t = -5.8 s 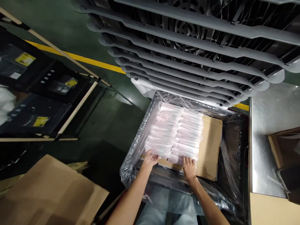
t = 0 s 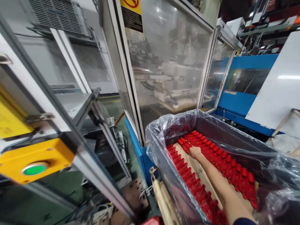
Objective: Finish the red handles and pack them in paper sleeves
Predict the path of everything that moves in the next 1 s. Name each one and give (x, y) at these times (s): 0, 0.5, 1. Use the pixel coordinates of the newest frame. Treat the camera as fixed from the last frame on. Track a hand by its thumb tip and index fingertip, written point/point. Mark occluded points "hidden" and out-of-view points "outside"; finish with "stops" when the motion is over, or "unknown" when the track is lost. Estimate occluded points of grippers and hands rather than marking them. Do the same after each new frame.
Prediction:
plain red handle shell: (190, 149) (189, 146) (173, 185)
right hand: (189, 155)/(191, 151) (188, 146)/(190, 145) (175, 150)/(187, 160)

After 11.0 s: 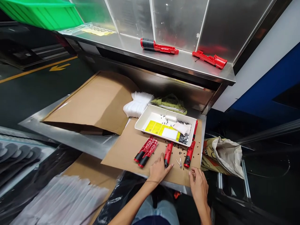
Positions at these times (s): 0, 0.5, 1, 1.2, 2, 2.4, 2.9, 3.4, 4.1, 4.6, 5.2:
red handle with black grip: (189, 154) (189, 154) (187, 164) (163, 183) (139, 156) (143, 148) (147, 143) (151, 139) (145, 127) (144, 125) (129, 138)
left hand: (171, 163)/(163, 154) (161, 166)/(159, 157) (161, 160)/(169, 173) (164, 160)/(174, 182) (154, 149)/(168, 151) (158, 144)/(171, 148) (162, 140)/(173, 145) (165, 138)/(172, 139) (160, 134)/(171, 140) (161, 136)/(171, 141) (134, 143)/(138, 137)
right hand: (191, 172)/(190, 170) (184, 163)/(190, 165) (189, 184)/(191, 180) (183, 196)/(180, 180) (162, 157)/(159, 160) (163, 151)/(161, 152) (170, 149)/(167, 149) (174, 144)/(172, 144) (158, 140)/(159, 142) (165, 142)/(162, 141) (161, 168)/(168, 169)

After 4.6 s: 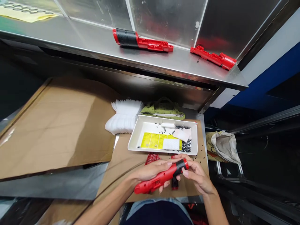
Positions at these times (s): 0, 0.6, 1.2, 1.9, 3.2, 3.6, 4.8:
red handle with black grip: (162, 178) (132, 173) (128, 174) stops
red handle with black grip: (175, 176) (175, 176) (170, 199) (152, 200) (149, 192) (151, 200) (113, 175)
left hand: (174, 164)/(183, 163) (135, 172)/(137, 159) (154, 164)/(166, 165) (164, 189)/(176, 190) (157, 179)/(169, 182) (163, 189)/(176, 191) (119, 172)/(118, 160)
right hand: (183, 174)/(176, 170) (172, 187)/(178, 184) (187, 204)/(180, 191) (174, 192)/(174, 194) (191, 182)/(189, 177) (168, 203)/(165, 192) (159, 190)/(163, 193)

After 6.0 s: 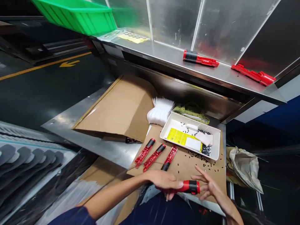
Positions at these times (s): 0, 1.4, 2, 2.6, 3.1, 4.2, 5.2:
red handle with black grip: (177, 186) (187, 168) (179, 173) (181, 175) (184, 178) (185, 176) (192, 165)
red handle with black grip: (169, 159) (169, 159) (169, 159) (169, 159) (169, 159) (169, 159) (172, 172)
left hand: (186, 184)/(176, 205) (183, 166)/(194, 166) (190, 184)/(196, 170) (193, 187)/(197, 177) (196, 185)/(200, 177) (173, 166)/(166, 157) (186, 186)/(189, 173)
right hand: (208, 182)/(195, 169) (211, 174)/(207, 170) (199, 181)/(196, 185) (202, 182)/(196, 182) (203, 180)/(204, 183) (196, 162)/(195, 170) (198, 179)/(197, 187)

